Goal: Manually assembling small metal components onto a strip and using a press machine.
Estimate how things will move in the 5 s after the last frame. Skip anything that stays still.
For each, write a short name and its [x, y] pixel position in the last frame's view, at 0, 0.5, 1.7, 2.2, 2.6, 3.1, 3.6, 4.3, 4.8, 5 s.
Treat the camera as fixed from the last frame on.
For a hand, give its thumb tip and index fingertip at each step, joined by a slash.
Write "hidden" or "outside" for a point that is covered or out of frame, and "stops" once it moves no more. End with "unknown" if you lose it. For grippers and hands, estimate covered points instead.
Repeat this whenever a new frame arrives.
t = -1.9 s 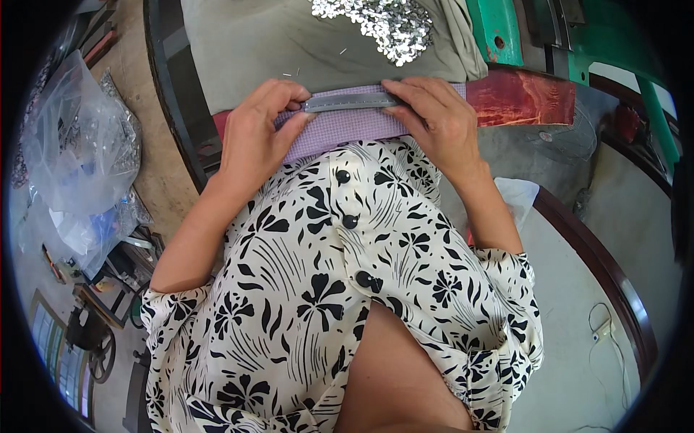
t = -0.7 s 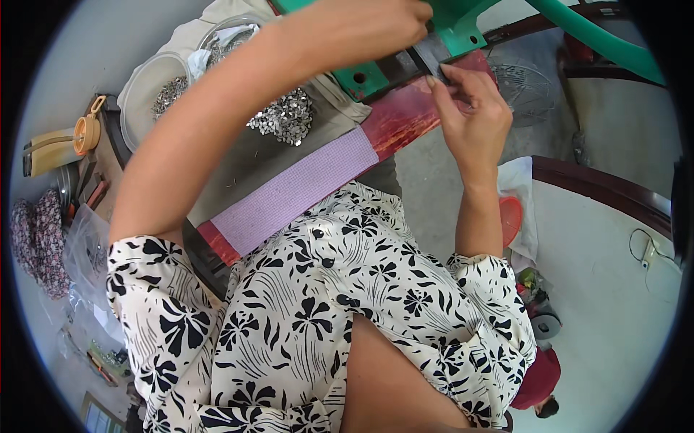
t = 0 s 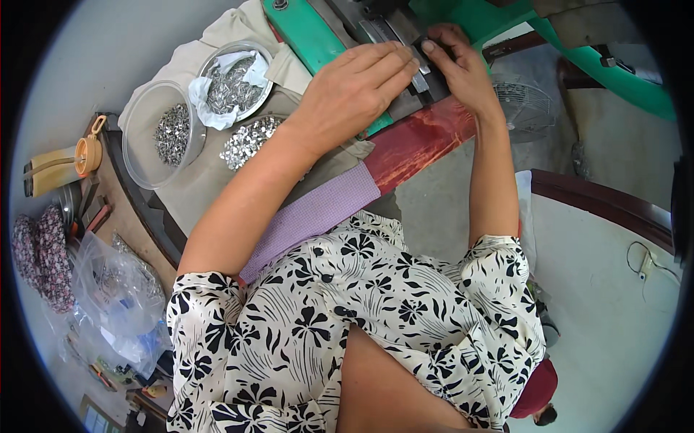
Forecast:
slotted gray metal jig bar: [402, 55] [391, 66] hidden hidden hidden hidden [367, 62] [367, 62] [360, 60] [367, 75]
flat dark metal cover strip: [408, 52] [398, 62] hidden hidden hidden hidden [374, 57] [374, 57] [367, 55] [373, 69]
curved green press lever: [607, 74] [607, 74] hidden [603, 72] [588, 60] [590, 63] [592, 62] [531, 47] stops
left hand: [385, 87]/[414, 61] [366, 88]/[400, 64] [359, 69]/[322, 19] [363, 52]/[321, 6] [369, 54]/[326, 2] [370, 54]/[329, 5] [369, 85]/[335, 29] [367, 94]/[336, 26] [343, 92]/[329, 59] [354, 98]/[352, 83]
right hand: [421, 43]/[419, 31] [405, 38]/[402, 34] unknown

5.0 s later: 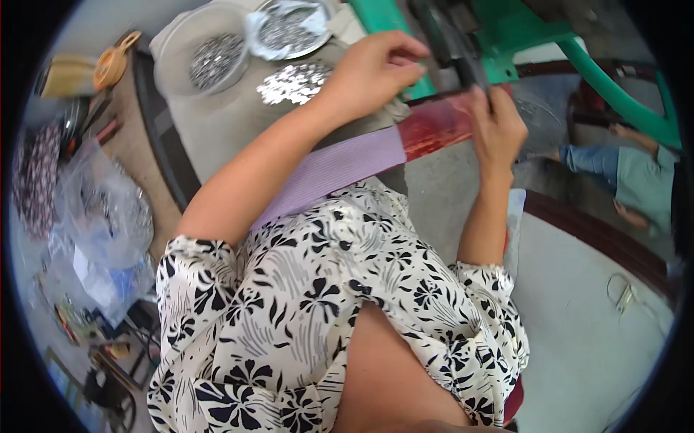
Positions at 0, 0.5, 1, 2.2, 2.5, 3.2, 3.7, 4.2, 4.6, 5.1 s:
slotted gray metal jig bar: [459, 56] [378, 2] hidden [336, 152] [347, 154] stops
flat dark metal cover strip: [465, 53] outside hidden [445, 122] [449, 122] [458, 122] stops
left hand: [422, 72]/[422, 56] outside [225, 8]/outside [291, 149]/[281, 144] [301, 114]/[310, 87] [292, 113]/[295, 102] [301, 107]/[297, 100] [300, 108]/[297, 101] [307, 156]/[303, 150] [312, 165]/[310, 157]
right hand: [473, 90]/[482, 99] [394, 13]/[394, 6] outside [464, 112]/[474, 106] [408, 113]/[411, 106] [324, 111]/[324, 103] [325, 107]/[327, 100] [339, 152]/[341, 147] [343, 137]/[346, 131] [336, 109]/[340, 104]

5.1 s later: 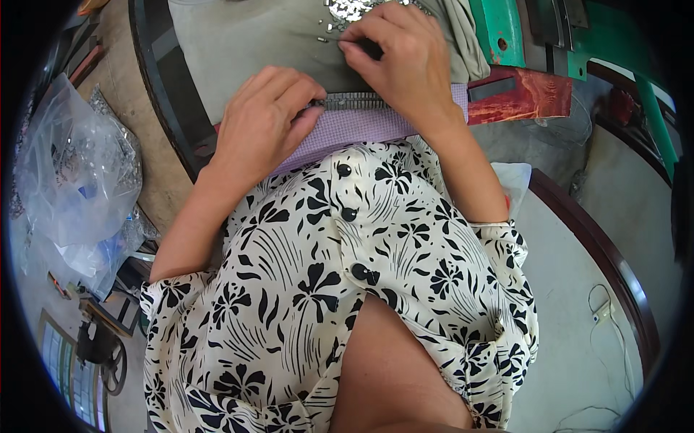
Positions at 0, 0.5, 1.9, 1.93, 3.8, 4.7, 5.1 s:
left hand: [308, 110]/[307, 99] [313, 99]/[308, 89] [296, 70]/[295, 63] [297, 70]/[296, 63] [319, 104]/[315, 96] [334, 107]/[329, 97] [329, 107]/[323, 100]
right hand: [347, 45]/[354, 40] [352, 44]/[356, 36] [367, 106]/[369, 99] [368, 106]/[369, 100] [368, 94]/[367, 88] [364, 80]/[363, 72] [362, 103]/[365, 97]

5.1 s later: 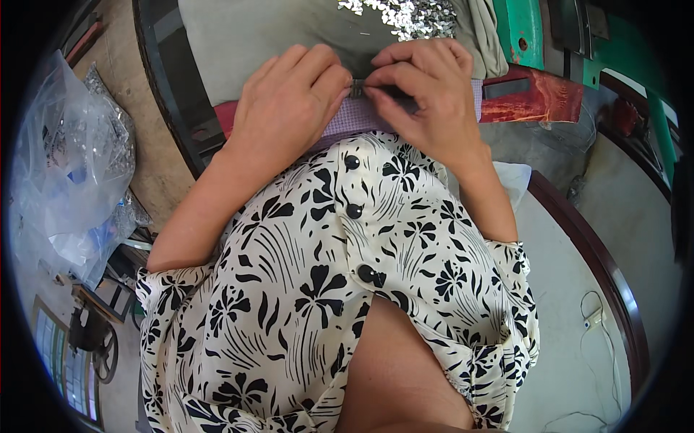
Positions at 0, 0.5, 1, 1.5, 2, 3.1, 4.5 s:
left hand: [340, 93]/[334, 85] [343, 97]/[341, 82] [332, 12]/[327, 5] [328, 23]/[323, 14] [324, 20]/[315, 11] [315, 61]/[309, 51] [351, 97]/[346, 85]
right hand: [376, 92]/[379, 86] [383, 51]/[385, 43] [361, 11]/[374, 7] [395, 96]/[398, 88] [371, 97]/[374, 90] [367, 90]/[371, 82] [394, 47]/[402, 38]

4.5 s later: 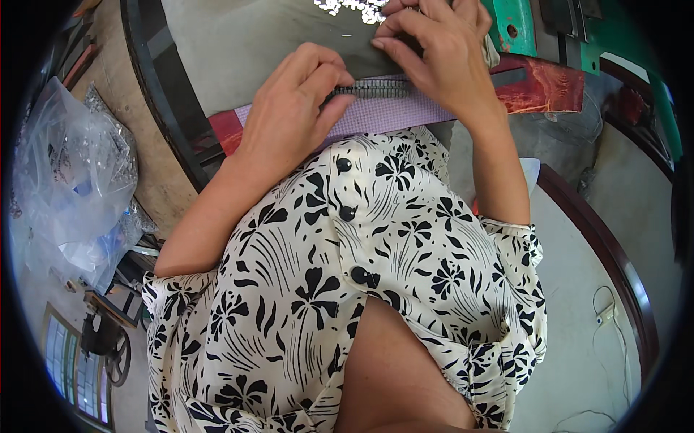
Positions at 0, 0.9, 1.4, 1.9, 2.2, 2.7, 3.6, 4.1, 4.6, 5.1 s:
left hand: [344, 99]/[338, 88] [337, 15]/[332, 2] [296, 37]/[302, 21] [314, 30]/[307, 21] [328, 52]/[327, 43] [365, 94]/[358, 86] [344, 55]/[341, 48] [327, 56]/[330, 43] [328, 51]/[331, 41] [322, 48]/[322, 40]
right hand: [383, 46]/[390, 36] [391, 86]/[393, 78] [396, 83]/[396, 74] [375, 10]/[384, 3] [387, 38]/[392, 30] [402, 97]/[396, 87] [408, 60]/[412, 55] [399, 58]/[401, 52] [409, 90]/[411, 85] [400, 96]/[398, 92]

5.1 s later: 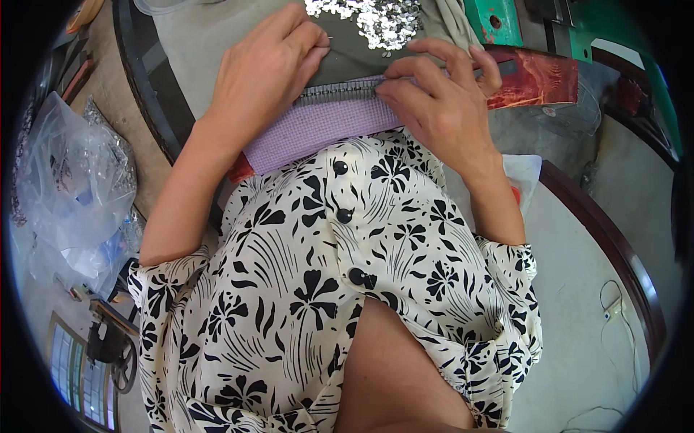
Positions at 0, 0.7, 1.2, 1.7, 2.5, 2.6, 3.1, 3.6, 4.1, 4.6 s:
slotted gray metal jig bar: [339, 92] [339, 92] [339, 92] [339, 92] [339, 92] [339, 92] [339, 92] [339, 92] [339, 92] [355, 93]
left hand: [313, 53]/[312, 44] [359, 94]/[354, 88] [358, 99]/[356, 86] [344, 99]/[344, 82] [271, 70]/[286, 45] [266, 65]/[278, 42] [283, 80]/[281, 70] [267, 81]/[264, 69] [306, 122]/[300, 87] [313, 110]/[308, 89]
right hand: [393, 96]/[390, 92] [395, 59]/[399, 54] [394, 60]/[398, 55] [390, 89]/[389, 85] [344, 44]/[350, 35] [342, 42]/[348, 35] [357, 49]/[366, 47] outside outside outside

